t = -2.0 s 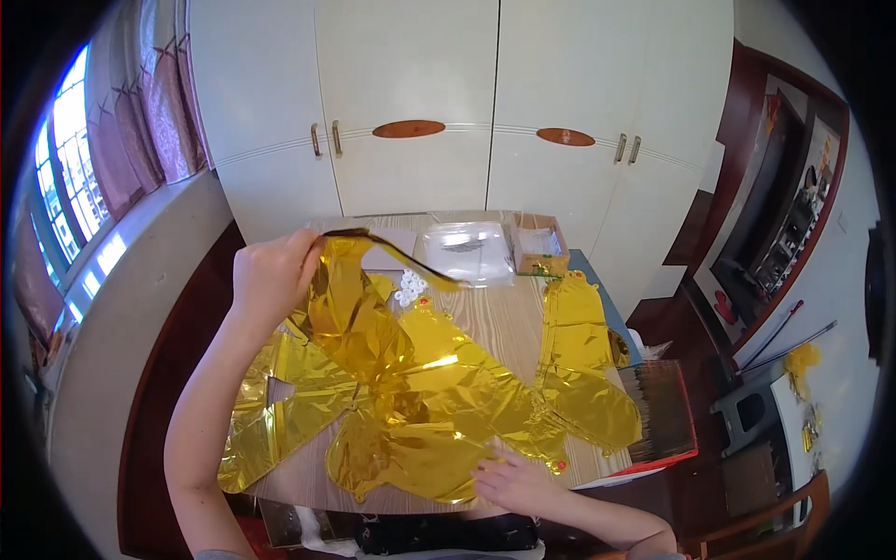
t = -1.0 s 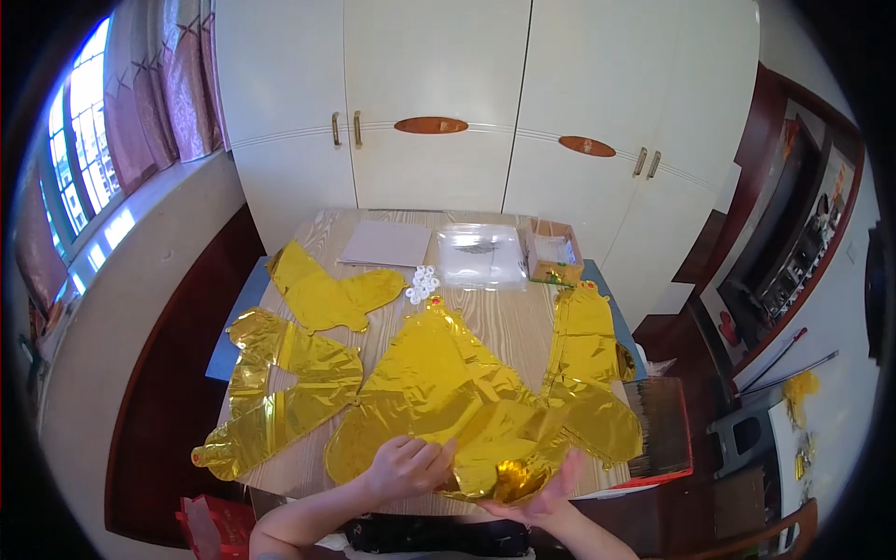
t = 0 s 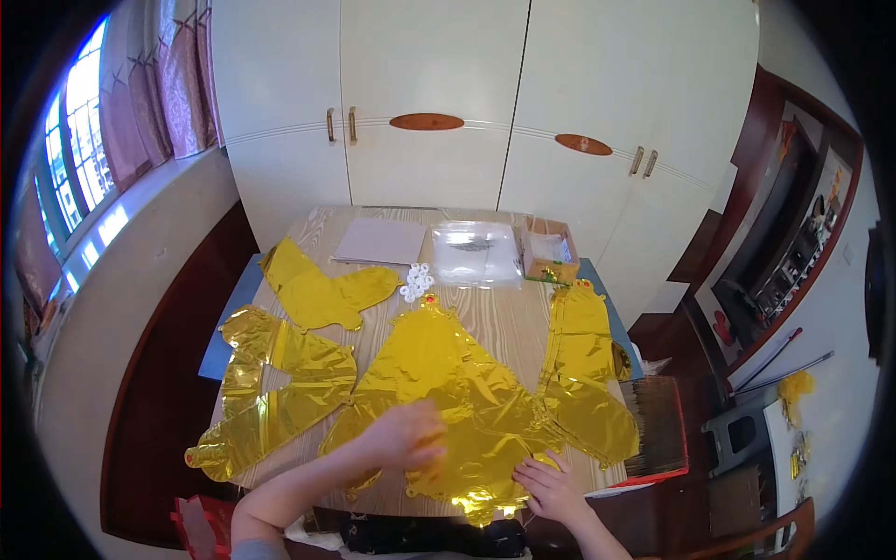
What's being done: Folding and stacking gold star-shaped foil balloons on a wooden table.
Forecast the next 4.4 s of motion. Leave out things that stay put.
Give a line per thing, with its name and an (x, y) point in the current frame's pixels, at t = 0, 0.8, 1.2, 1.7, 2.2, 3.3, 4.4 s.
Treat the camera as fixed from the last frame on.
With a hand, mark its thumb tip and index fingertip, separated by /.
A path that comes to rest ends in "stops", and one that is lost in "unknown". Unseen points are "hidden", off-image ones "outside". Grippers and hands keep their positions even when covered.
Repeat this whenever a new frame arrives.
left hand: (441, 458)/(446, 432) (448, 403)/(448, 364) (445, 399)/(441, 360) (444, 396)/(439, 361) (444, 397)/(441, 363) (442, 401)/(450, 369) (440, 404)/(448, 370)
right hand: (529, 492)/(515, 477) (521, 507)/(515, 480) (490, 408)/(485, 379) (483, 407)/(485, 376) (472, 450)/(471, 394) (471, 422)/(481, 376) (486, 388)/(498, 370)

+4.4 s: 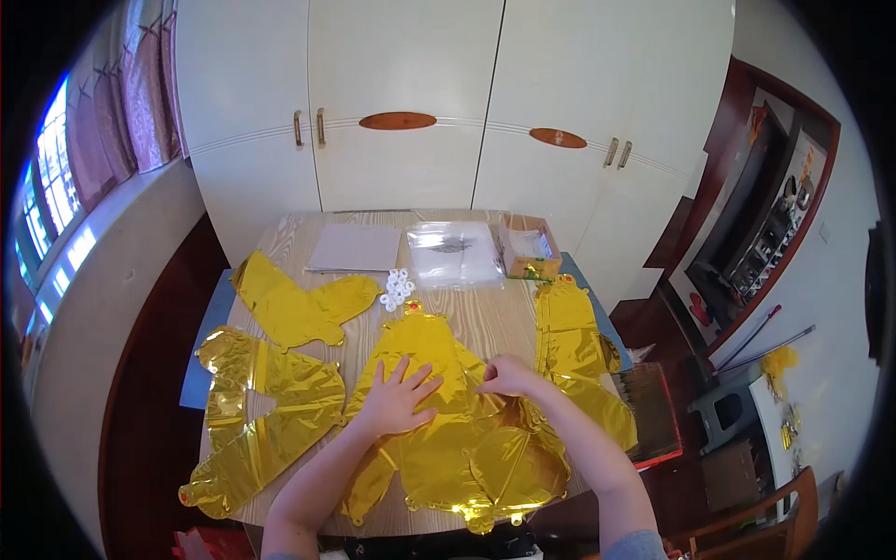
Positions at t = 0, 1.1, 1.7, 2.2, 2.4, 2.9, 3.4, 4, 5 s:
right hand: (477, 392)/(487, 373) (478, 388)/(482, 369) (490, 385)/(500, 377) (471, 383)/(478, 363) (472, 396)/(480, 387) (478, 404)/(472, 381) (467, 417)/(459, 386) (465, 427)/(451, 361) (478, 441)/(480, 395)

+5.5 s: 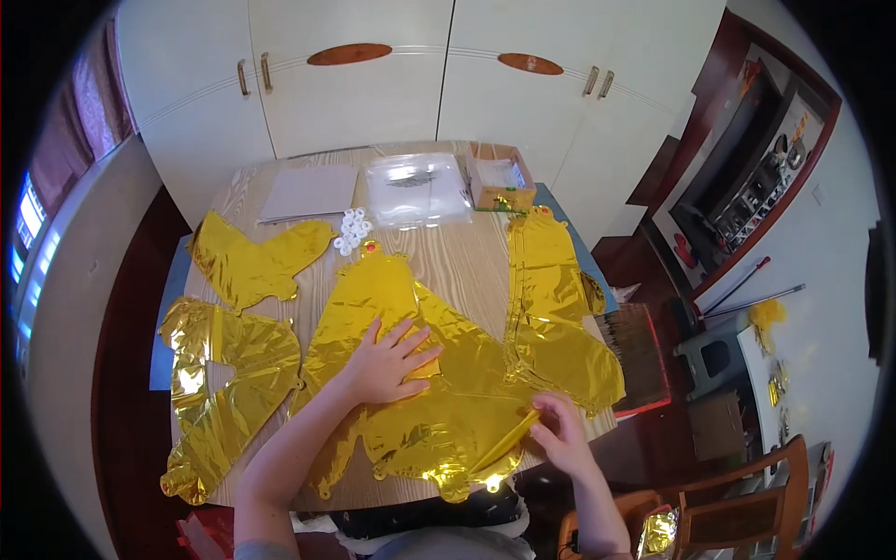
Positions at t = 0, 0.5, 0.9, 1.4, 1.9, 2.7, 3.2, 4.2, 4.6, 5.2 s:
left hand: (424, 384)/(436, 347) (423, 393)/(435, 348) (421, 397)/(435, 349) (426, 400)/(438, 348) (425, 414)/(437, 348) stops
right hand: (527, 431)/(539, 395) (495, 467)/(518, 437) (444, 478)/(445, 470) (425, 487)/(423, 475) (423, 495)/(418, 478) (464, 467)/(444, 401) (487, 443)/(499, 410) (471, 458)/(471, 422) (451, 462)/(448, 429) (451, 472)/(438, 402)

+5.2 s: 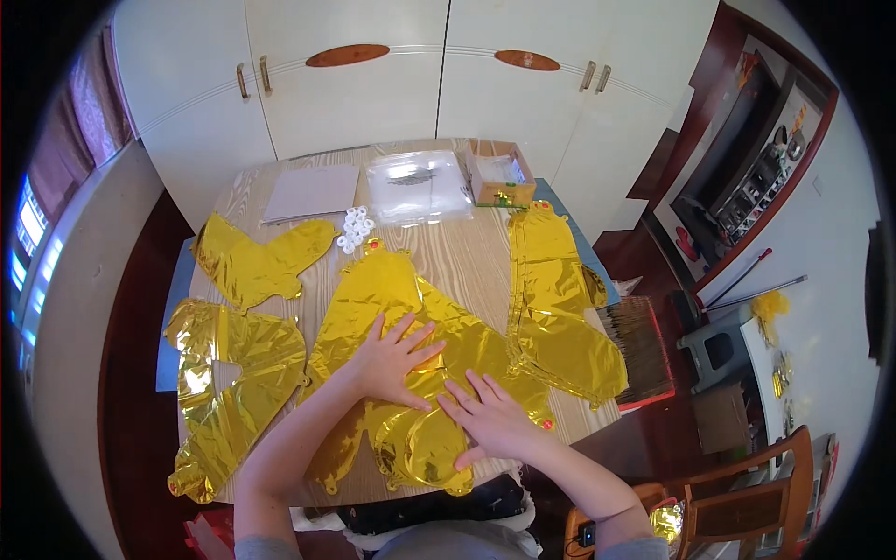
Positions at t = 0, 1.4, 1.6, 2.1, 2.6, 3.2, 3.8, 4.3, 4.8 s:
large gold foil balloon: (416, 378) (416, 373) (414, 368) (411, 366) (414, 368) (412, 362) stops
right hand: (457, 465)/(444, 396) (520, 420)/(534, 392) (523, 404)/(545, 386) (512, 391)/(517, 358) (523, 383)/(508, 356) (550, 384)/(537, 353) (511, 237)/(524, 205) (536, 191)/(535, 183) (514, 254)/(541, 229)

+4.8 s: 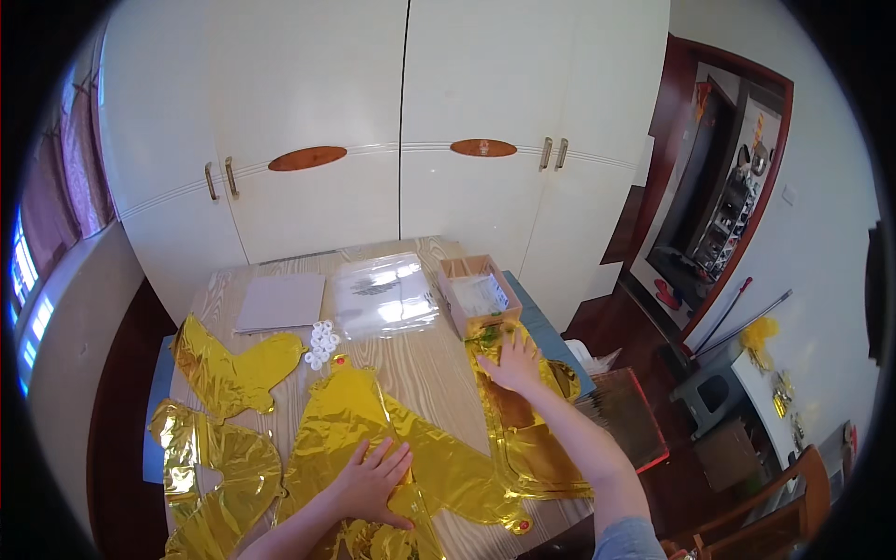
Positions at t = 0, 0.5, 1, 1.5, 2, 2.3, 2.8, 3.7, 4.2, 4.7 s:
large gold foil balloon: (385, 465) (385, 465) (385, 465) (383, 478) (382, 478) (371, 477) stops
right hand: (481, 358)/(508, 328) (464, 343)/(482, 320) (439, 406)/(440, 378) (457, 461)/(459, 419) (424, 469)/(418, 440) (402, 459)/(398, 430) (397, 460)/(393, 434) (394, 463)/(389, 427) (477, 463)/(472, 431) (437, 521)/(438, 487)

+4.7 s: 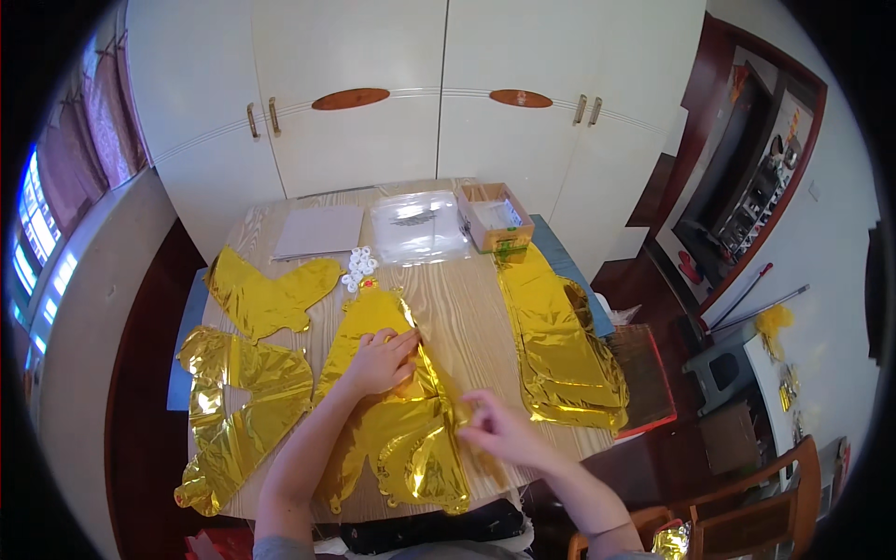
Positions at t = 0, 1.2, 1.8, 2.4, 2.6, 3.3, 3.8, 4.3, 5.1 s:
left hand: (409, 367)/(415, 336) (404, 373)/(400, 337) (420, 346)/(405, 343) (419, 346)/(413, 329) (426, 388)/(424, 364) (422, 348)/(414, 316) (443, 408)/(432, 353) (431, 356)/(424, 316) (432, 396)/(418, 339)
right hand: (459, 435)/(462, 401) (471, 426)/(448, 417) (470, 430)/(452, 425) (468, 430)/(451, 425) (468, 431)/(451, 425) (470, 430)/(451, 425) (469, 433)/(454, 427) stops

